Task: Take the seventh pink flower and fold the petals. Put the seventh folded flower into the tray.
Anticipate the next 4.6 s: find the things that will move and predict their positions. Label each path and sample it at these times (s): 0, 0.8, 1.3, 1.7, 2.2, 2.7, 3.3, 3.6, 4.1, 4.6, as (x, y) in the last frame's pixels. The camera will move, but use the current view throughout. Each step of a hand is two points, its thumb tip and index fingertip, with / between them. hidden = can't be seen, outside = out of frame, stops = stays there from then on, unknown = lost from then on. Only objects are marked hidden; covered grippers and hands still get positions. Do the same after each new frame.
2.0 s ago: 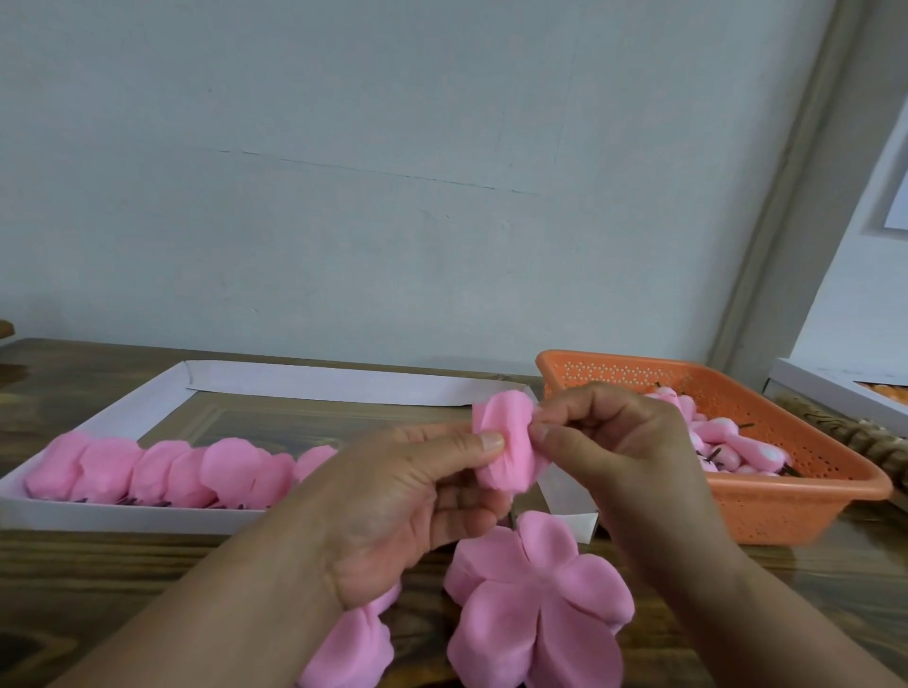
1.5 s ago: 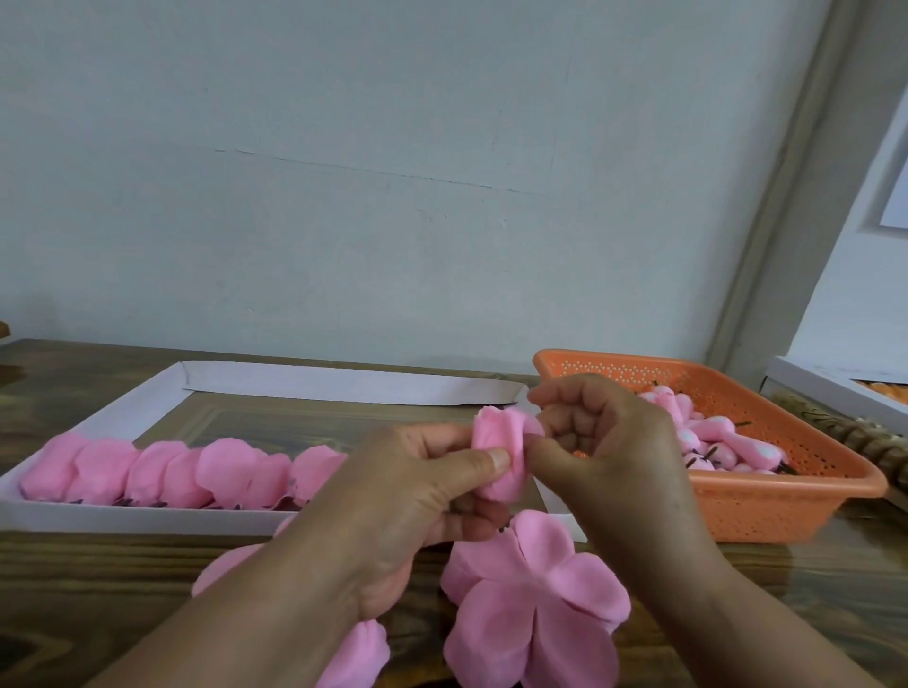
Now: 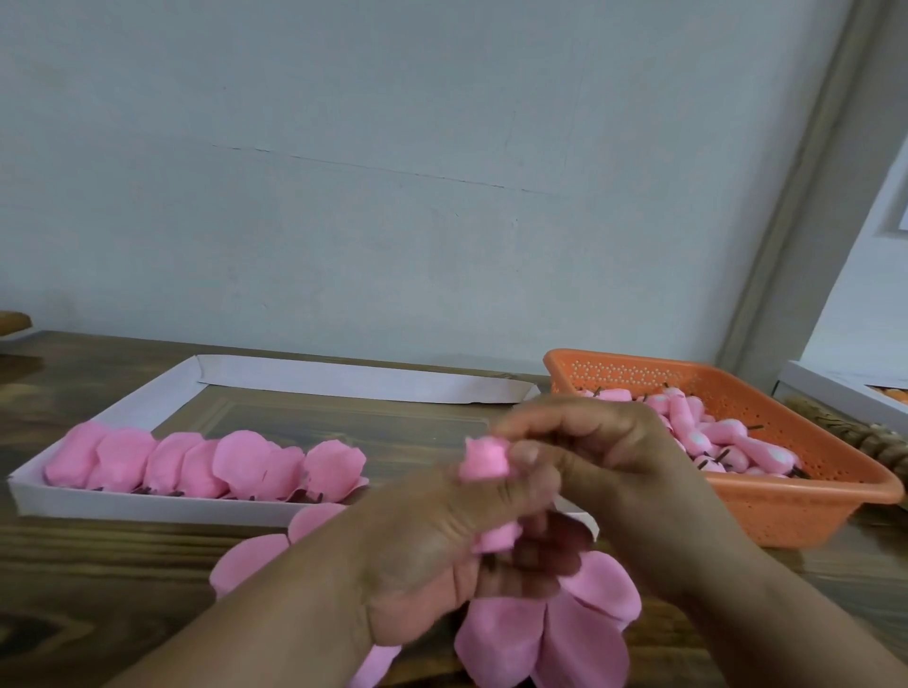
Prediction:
folded pink flower bud: hidden hidden hidden hidden (420, 389) (351, 475) hidden hidden hidden hidden

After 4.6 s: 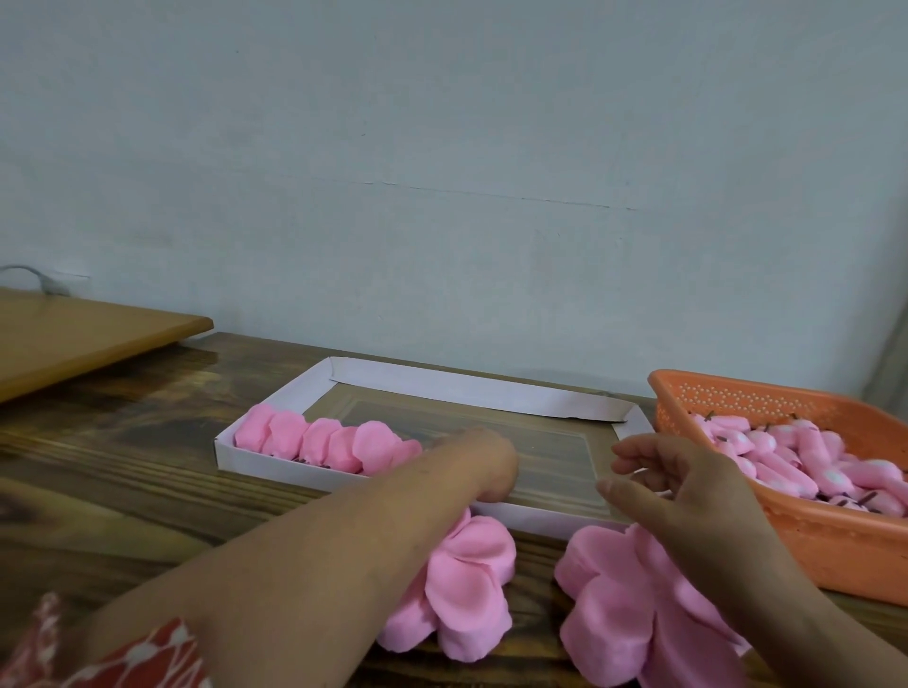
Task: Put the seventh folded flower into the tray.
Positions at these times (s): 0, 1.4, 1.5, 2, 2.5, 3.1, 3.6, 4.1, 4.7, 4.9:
left hand: (493, 469)/(482, 472) (500, 469)/(486, 472) (500, 469)/(485, 472) (481, 477)/(488, 469) (502, 474)/(485, 473) (565, 419)/(570, 427) (568, 429)/(584, 448) (593, 445)/(585, 468) (615, 464)/(598, 504) (617, 466)/(604, 505)
right hand: (596, 481)/(606, 446) (595, 481)/(606, 448) (596, 482)/(607, 448) (597, 479)/(609, 447) (598, 480)/(608, 451) (648, 503)/(652, 501) (607, 554)/(596, 535) (625, 556)/(632, 567) stops

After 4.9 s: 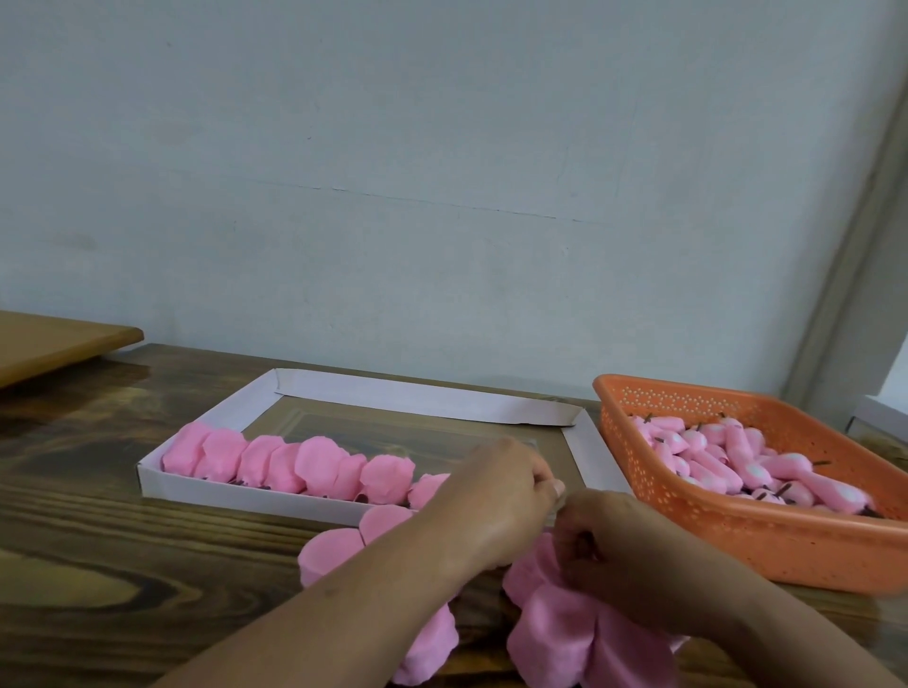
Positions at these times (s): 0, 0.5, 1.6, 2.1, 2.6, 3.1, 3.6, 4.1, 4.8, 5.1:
flat pink five-petal flower piece: (593, 597) (593, 598) (620, 478) (598, 492) (596, 492) (589, 493) stops
left hand: (560, 473)/(547, 513) (559, 476)/(551, 515) (640, 458)/(633, 468) (577, 452)/(592, 486) (570, 459)/(592, 471) (564, 458)/(585, 477) (563, 459)/(584, 467) (565, 458)/(585, 465) (562, 455)/(584, 463) (560, 453)/(579, 473)
right hand: (570, 558)/(577, 576) (568, 555)/(576, 574) (622, 432)/(624, 439) (627, 434)/(630, 444) (717, 498)/(715, 499) (699, 488)/(699, 497) (690, 478)/(691, 477) (676, 474)/(681, 484) (687, 488)/(680, 500) (688, 485)/(675, 493)

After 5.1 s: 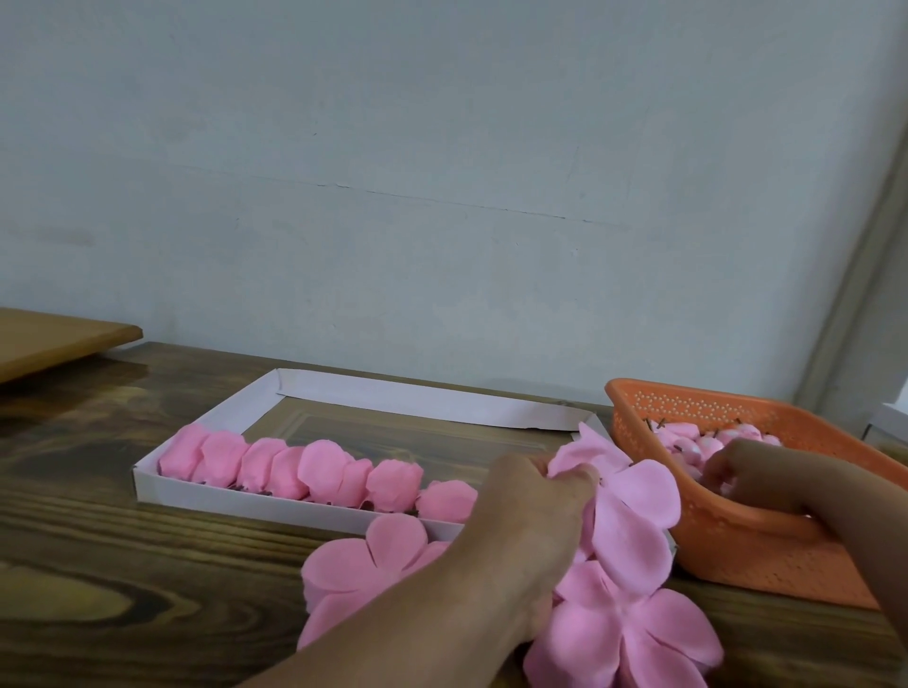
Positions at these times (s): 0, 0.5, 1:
flat pink five-petal flower piece: (611, 501) (613, 503) (632, 582)
left hand: (580, 461)/(602, 483) (586, 471)/(611, 487) (577, 547)/(588, 551)

